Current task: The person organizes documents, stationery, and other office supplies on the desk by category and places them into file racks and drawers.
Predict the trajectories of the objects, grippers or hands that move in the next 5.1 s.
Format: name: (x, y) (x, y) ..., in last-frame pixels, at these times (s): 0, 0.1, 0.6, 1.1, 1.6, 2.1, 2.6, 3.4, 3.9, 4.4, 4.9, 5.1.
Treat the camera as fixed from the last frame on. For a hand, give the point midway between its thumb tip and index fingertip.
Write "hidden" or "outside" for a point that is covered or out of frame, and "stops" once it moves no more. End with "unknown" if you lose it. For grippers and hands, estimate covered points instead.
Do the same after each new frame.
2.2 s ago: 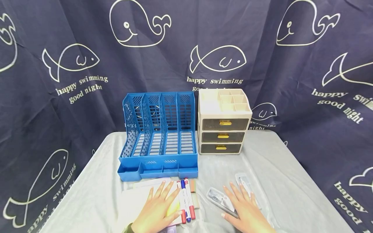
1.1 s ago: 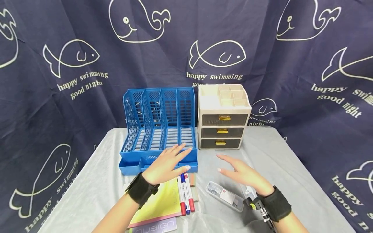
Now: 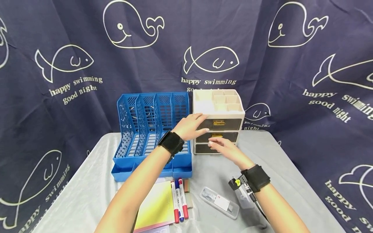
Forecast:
smoky translucent drawer with gold handle: (220, 124) (220, 124) (220, 124) (220, 124) (219, 124) (219, 124) (218, 126) (220, 131) (220, 133) (221, 135) stops
left hand: (207, 123) (207, 121) (207, 116) (205, 113) (204, 113) stops
right hand: (208, 142) (209, 140) (211, 133) (212, 128) (214, 124) (214, 124) (214, 126) (217, 135) (217, 139) (217, 143) (216, 149) (219, 158)

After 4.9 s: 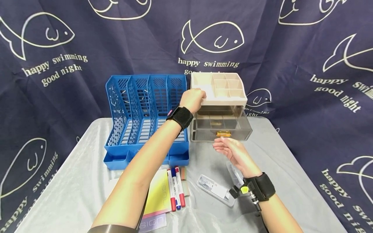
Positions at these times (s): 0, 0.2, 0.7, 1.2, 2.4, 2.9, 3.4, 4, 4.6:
clear compass case with hang tab: (238, 179) (238, 179) (238, 179) (238, 179) (238, 178) (237, 176) (233, 170) (230, 162) (229, 156)
right hand: (217, 141) (219, 149) (228, 158) (234, 165) (233, 176) (233, 171) (228, 166) (225, 162) (224, 156)

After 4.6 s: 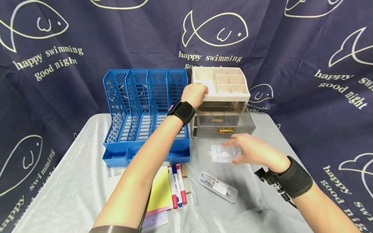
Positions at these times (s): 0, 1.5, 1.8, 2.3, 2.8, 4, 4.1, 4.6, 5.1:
clear compass case with hang tab: (232, 154) (228, 114) (225, 116) (223, 120) stops
right hand: (227, 155) (224, 114) (220, 116) (217, 120) (217, 120) (221, 116) (222, 114) (222, 114) (218, 126)

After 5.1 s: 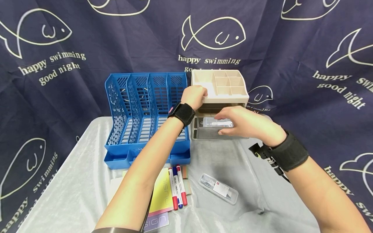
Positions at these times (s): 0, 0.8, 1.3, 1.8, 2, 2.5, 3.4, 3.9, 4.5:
clear compass case with white and red label: (219, 189) (219, 189) (219, 189) (219, 189) (219, 189) (217, 187) (217, 186) (216, 181) (217, 172)
right hand: (216, 127) (216, 158) (215, 169) (212, 179) (213, 181) (211, 189) (213, 190) (214, 184) (217, 174)

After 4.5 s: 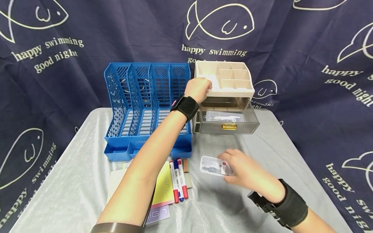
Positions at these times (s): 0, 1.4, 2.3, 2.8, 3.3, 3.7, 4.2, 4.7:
clear compass case with white and red label: (221, 168) (228, 137) (232, 115) (231, 110) (227, 112) stops
right hand: (221, 170) (227, 138) (232, 116) (231, 110) (225, 113) (223, 114) (223, 114) (229, 110)

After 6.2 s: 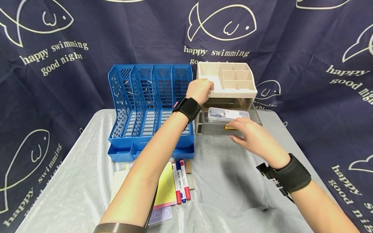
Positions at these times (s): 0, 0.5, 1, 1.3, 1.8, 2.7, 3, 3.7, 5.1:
smoky translucent drawer with gold handle: (230, 120) (231, 120) (231, 120) (231, 120) (230, 117) (229, 109) (228, 107) stops
right hand: (227, 132) (228, 132) (229, 130) (228, 130) (228, 126) (227, 112) (226, 109) (224, 105) (222, 119)

